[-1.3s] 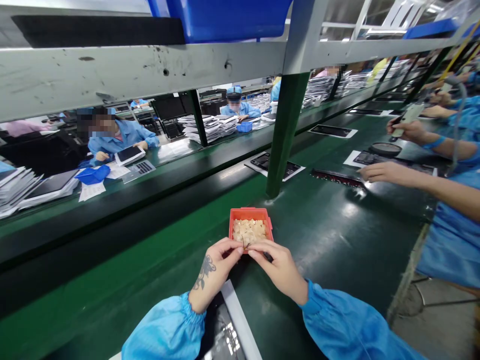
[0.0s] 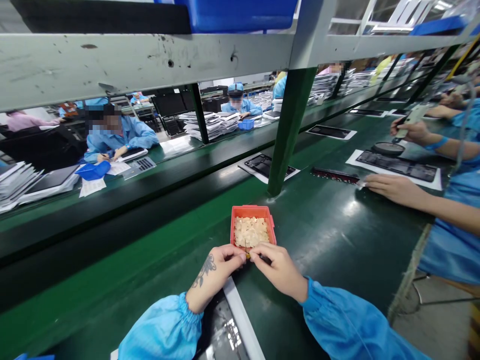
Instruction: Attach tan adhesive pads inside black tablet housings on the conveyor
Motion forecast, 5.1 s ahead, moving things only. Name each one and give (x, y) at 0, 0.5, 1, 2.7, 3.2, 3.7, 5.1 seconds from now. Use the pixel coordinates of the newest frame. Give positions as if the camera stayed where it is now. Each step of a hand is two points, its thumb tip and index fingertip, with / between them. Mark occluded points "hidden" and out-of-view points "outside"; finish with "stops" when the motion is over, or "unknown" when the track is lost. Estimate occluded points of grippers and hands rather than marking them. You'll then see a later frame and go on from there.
black tweezers: hidden hidden (280, 240) hidden (165, 310) (174, 313) (160, 318)
small adhesive flex piece with black wire: (247, 255) (241, 257) (205, 289) outside hidden hidden (129, 359)
tan adhesive backing paper: (251, 255) (253, 254) (264, 229) hidden hidden hidden hidden
left hand: (247, 255)/(248, 261) (238, 254)/(240, 263) (203, 283)/(200, 258) outside/(127, 308) outside/(142, 302) outside outside
right hand: (254, 254)/(254, 264) (257, 250)/(258, 261) (270, 232)/(264, 232) unknown

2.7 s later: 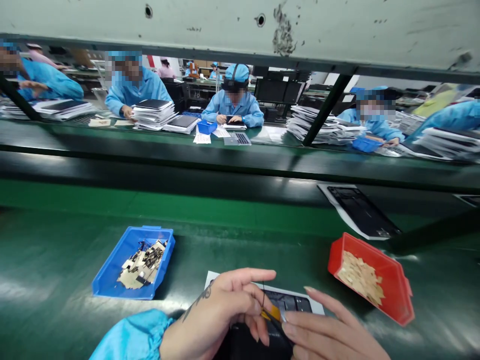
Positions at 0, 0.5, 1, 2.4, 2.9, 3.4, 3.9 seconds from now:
black tweezers: hidden (402, 346) (285, 304) (254, 289) stops
small adhesive flex piece with black wire: (271, 313) hidden hidden (225, 299) stops
left hand: (263, 308)/(277, 277) (269, 302)/(283, 279) (212, 292)/(215, 294) (215, 320)/(225, 310) (213, 317)/(221, 307) stops

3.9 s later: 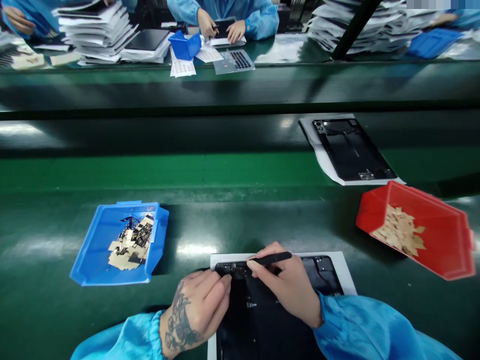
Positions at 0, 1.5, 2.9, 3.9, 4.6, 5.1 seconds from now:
black tweezers: (268, 260) (274, 270) (278, 262) (274, 254) (274, 256) (280, 256)
left hand: (225, 288)/(234, 281) (232, 286)/(235, 268) (236, 290)/(241, 268) (236, 291)/(240, 272) (239, 292)/(240, 266) (239, 293)/(245, 262)
right hand: (250, 260)/(254, 264) (260, 268)/(258, 266) (256, 264)/(261, 264) (256, 255)/(262, 255) (257, 256)/(261, 256) (263, 256)/(265, 253)

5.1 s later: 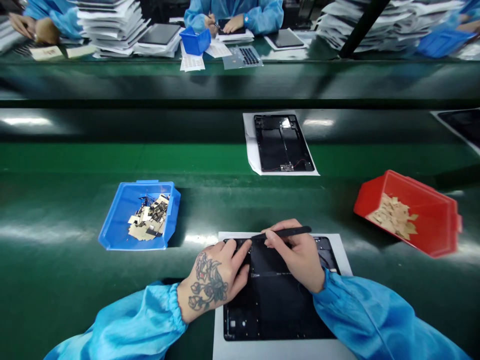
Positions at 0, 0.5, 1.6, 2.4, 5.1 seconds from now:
black tweezers: (283, 233) (275, 244) (288, 226) hidden hidden
black tablet housing on white sheet: (282, 143) (282, 143) (282, 143) (250, 144) (205, 147)
left hand: (245, 266)/(251, 240) (243, 266)/(249, 245) (245, 266)/(247, 243) (250, 236)/(245, 239) (321, 176)/(336, 196)
right hand: (268, 232)/(270, 231) (259, 246)/(264, 245) (276, 223)/(274, 223) (272, 149)/(278, 151) (266, 226)/(265, 228)

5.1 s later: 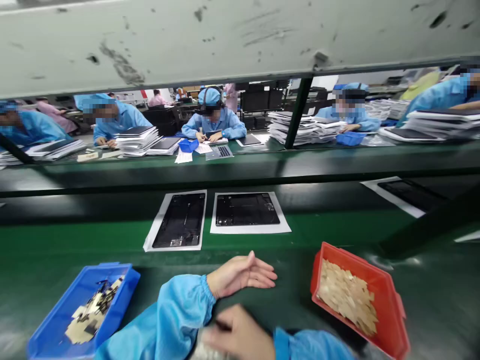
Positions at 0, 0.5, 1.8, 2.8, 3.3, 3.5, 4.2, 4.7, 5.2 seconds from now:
left hand: (254, 250)/(274, 270) (224, 220)/(238, 231) (220, 220)/(230, 226) stops
right hand: (206, 312)/(209, 315) (218, 226)/(226, 243) (214, 221)/(214, 237) (214, 221)/(214, 236) (214, 222)/(214, 236) (214, 222)/(213, 236) (213, 221)/(213, 236) (222, 213)/(214, 236) (221, 213)/(215, 235)

